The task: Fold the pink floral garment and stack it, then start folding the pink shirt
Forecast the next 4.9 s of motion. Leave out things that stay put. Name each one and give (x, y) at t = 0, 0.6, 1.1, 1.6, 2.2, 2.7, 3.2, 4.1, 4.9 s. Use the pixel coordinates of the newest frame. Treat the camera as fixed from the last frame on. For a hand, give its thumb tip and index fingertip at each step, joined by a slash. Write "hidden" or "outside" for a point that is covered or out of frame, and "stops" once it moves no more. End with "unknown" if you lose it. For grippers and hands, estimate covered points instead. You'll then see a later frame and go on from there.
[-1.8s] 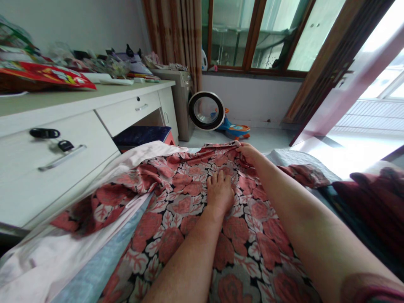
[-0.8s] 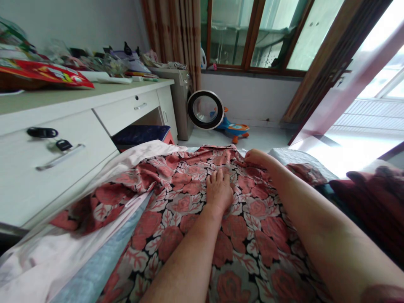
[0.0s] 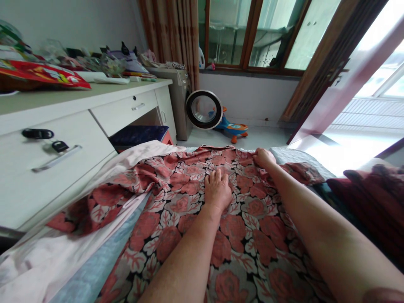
pink floral garment: (210, 215) (211, 214) (211, 215) (214, 218) (215, 221) (215, 219) (214, 216) (215, 215) (215, 220)
right hand: (253, 156)/(254, 156) (233, 163)/(233, 159) (242, 167)/(241, 163) (286, 171)/(289, 166) (291, 174)/(288, 176) (242, 179)/(249, 174) (256, 167)/(255, 168) (248, 169)/(247, 167) (241, 207)/(236, 191)

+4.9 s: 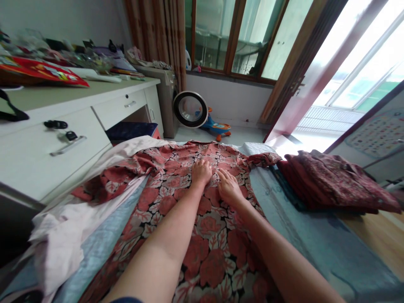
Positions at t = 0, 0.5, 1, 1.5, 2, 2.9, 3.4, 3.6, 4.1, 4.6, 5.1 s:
left hand: (209, 166)/(209, 165) (206, 160)/(206, 162) (204, 158)/(204, 159) (194, 159)/(194, 157) (176, 141)/(175, 143) (179, 148)/(180, 147) (184, 145)/(184, 144) (189, 150)/(189, 149) (193, 158)/(193, 154) (192, 185)/(195, 179) (160, 206)/(158, 193)
right hand: (219, 182)/(217, 172) (211, 195)/(213, 185) (202, 192)/(201, 182) stops

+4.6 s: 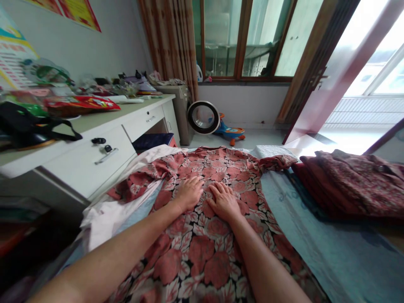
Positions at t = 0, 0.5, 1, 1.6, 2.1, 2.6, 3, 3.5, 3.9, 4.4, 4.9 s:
pink floral garment: (210, 192) (210, 195) (206, 198) (206, 202) (203, 211) stops
left hand: (201, 189)/(204, 183) (173, 207)/(172, 195) (210, 239)/(210, 218) (209, 244)/(211, 226) (207, 278)/(218, 264) outside/(236, 294) outside/(236, 294) outside/(236, 291) outside outside outside
right hand: (208, 198)/(209, 187) (208, 198)/(209, 188) (208, 198)/(209, 189) (224, 236)/(222, 221) (253, 262)/(249, 243) (290, 274)/(280, 259) (309, 284)/(306, 279) (320, 284)/(309, 269) (314, 298)/(306, 273) (330, 301)/(315, 273) (321, 296)/(309, 276)

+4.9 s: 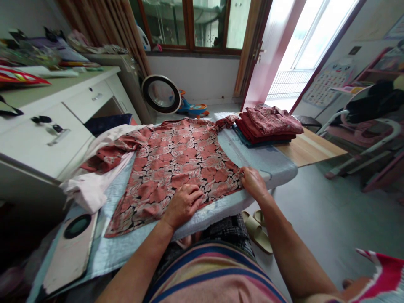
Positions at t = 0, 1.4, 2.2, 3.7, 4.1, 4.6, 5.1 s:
left hand: (202, 200)/(204, 196) (192, 197)/(194, 191) (127, 196)/(122, 198) (157, 193)/(158, 188) (137, 190)/(138, 189) (145, 177)/(146, 172) (173, 177)/(172, 168)
right hand: (244, 177)/(241, 173) (195, 179)/(193, 177) stops

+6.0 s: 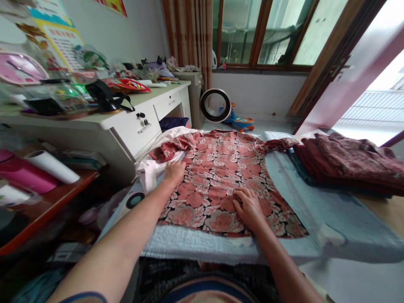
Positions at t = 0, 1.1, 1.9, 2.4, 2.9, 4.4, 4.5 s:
left hand: (182, 167)/(184, 168) (181, 168)/(179, 168) (190, 180)/(192, 180) (178, 190)/(181, 189) (182, 192)/(186, 188) (219, 196)/(219, 186) (216, 184)/(216, 180)
right hand: (235, 199)/(232, 195) (235, 200)/(232, 196) (235, 200)/(232, 195) (234, 200)/(232, 195) (234, 199)/(232, 196) (260, 183)/(260, 183) (255, 178)/(255, 180)

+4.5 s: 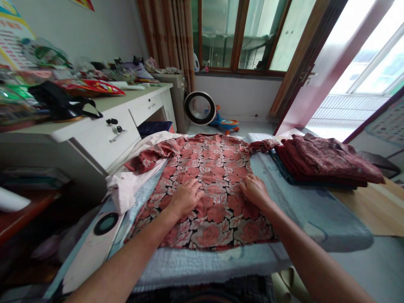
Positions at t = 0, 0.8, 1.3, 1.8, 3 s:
left hand: (202, 192)/(202, 188) (185, 169)/(183, 162) (186, 167)/(181, 161) (194, 169)/(193, 162) (230, 216)/(229, 200)
right hand: (241, 182)/(241, 183) (230, 167)/(230, 165) (240, 167)/(242, 165) (236, 175)/(234, 173) (260, 210)/(254, 202)

